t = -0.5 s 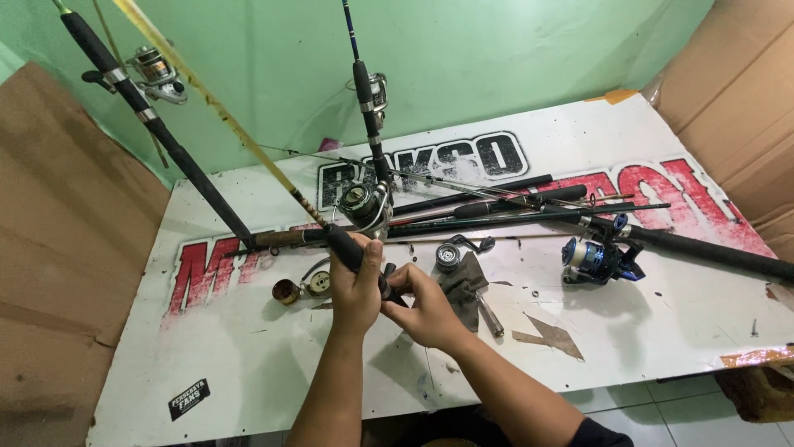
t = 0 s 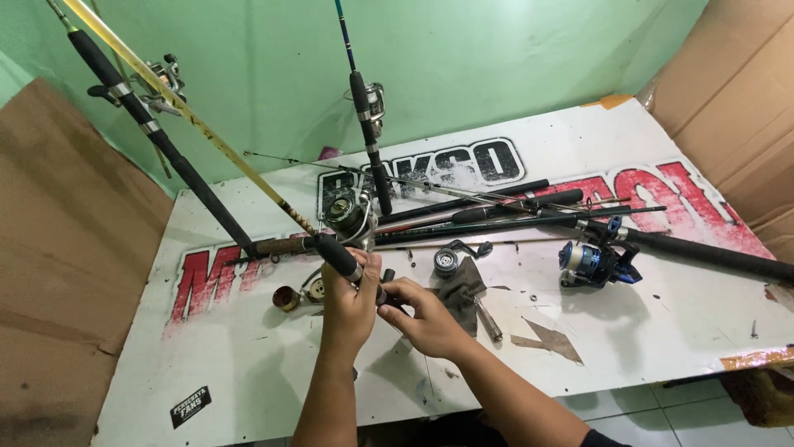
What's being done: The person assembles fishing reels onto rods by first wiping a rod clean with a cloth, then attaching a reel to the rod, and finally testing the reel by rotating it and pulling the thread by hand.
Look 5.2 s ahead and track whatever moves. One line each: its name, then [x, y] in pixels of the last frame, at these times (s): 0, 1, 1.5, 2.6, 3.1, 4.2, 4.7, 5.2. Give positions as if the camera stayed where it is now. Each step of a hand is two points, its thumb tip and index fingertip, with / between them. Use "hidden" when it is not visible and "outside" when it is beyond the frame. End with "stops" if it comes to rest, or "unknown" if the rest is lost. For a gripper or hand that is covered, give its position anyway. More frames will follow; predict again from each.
yellow fishing rod with black grip: [330, 248] [334, 256] [336, 257] [346, 255] [333, 264] [329, 265] [345, 260] [349, 263]
silver and black spinning reel: [350, 216] [369, 214] [371, 216] [383, 214] [377, 219] [375, 220] [382, 217] [386, 219]
left hand: [375, 260]/[363, 265] [379, 267]/[372, 274] [381, 268]/[374, 276] [388, 269]/[380, 276] [379, 273]/[371, 278] [375, 276]/[369, 281] [384, 274]/[377, 280] [383, 277]/[376, 284]
right hand: [380, 315]/[375, 296] [379, 314]/[386, 296] [384, 320]/[376, 300] [390, 319]/[384, 300] [383, 320]/[390, 301] [382, 325]/[387, 307] [382, 321]/[388, 304] [384, 323]/[384, 298]

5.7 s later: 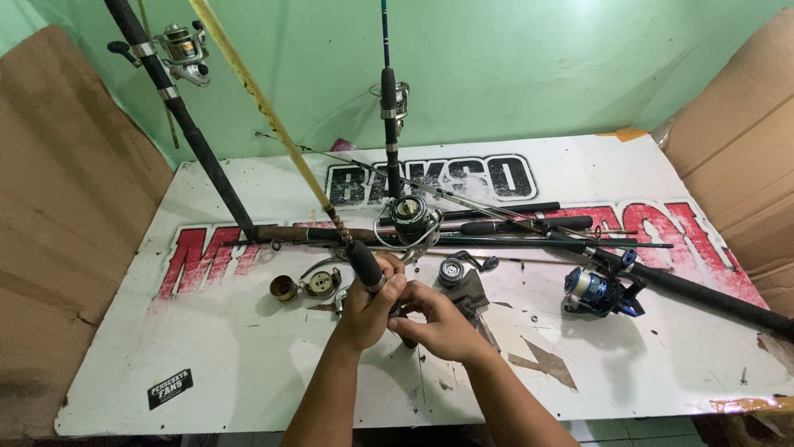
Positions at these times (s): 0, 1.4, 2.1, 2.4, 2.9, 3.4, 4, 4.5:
yellow fishing rod with black grip: [360, 257] [370, 248] [384, 227] [383, 220] [320, 236] [323, 244] [287, 245] [270, 193]
silver and black spinning reel: [412, 219] [464, 270] [474, 269] [474, 267] [519, 278] [502, 285] [496, 285] [485, 287]
left hand: [398, 278]/[390, 282] [398, 282]/[407, 263] [393, 288]/[403, 295] [389, 282]/[401, 285] [328, 300]/[330, 297] [327, 302]/[314, 294] [284, 302]/[268, 293] [286, 254]/[277, 240]
right hand: [391, 326]/[393, 305] [434, 305]/[446, 248] [442, 286]/[462, 267] [446, 286]/[461, 272] [484, 291]/[501, 274] [469, 298]/[485, 277] [463, 302]/[480, 276] [455, 304]/[467, 280]

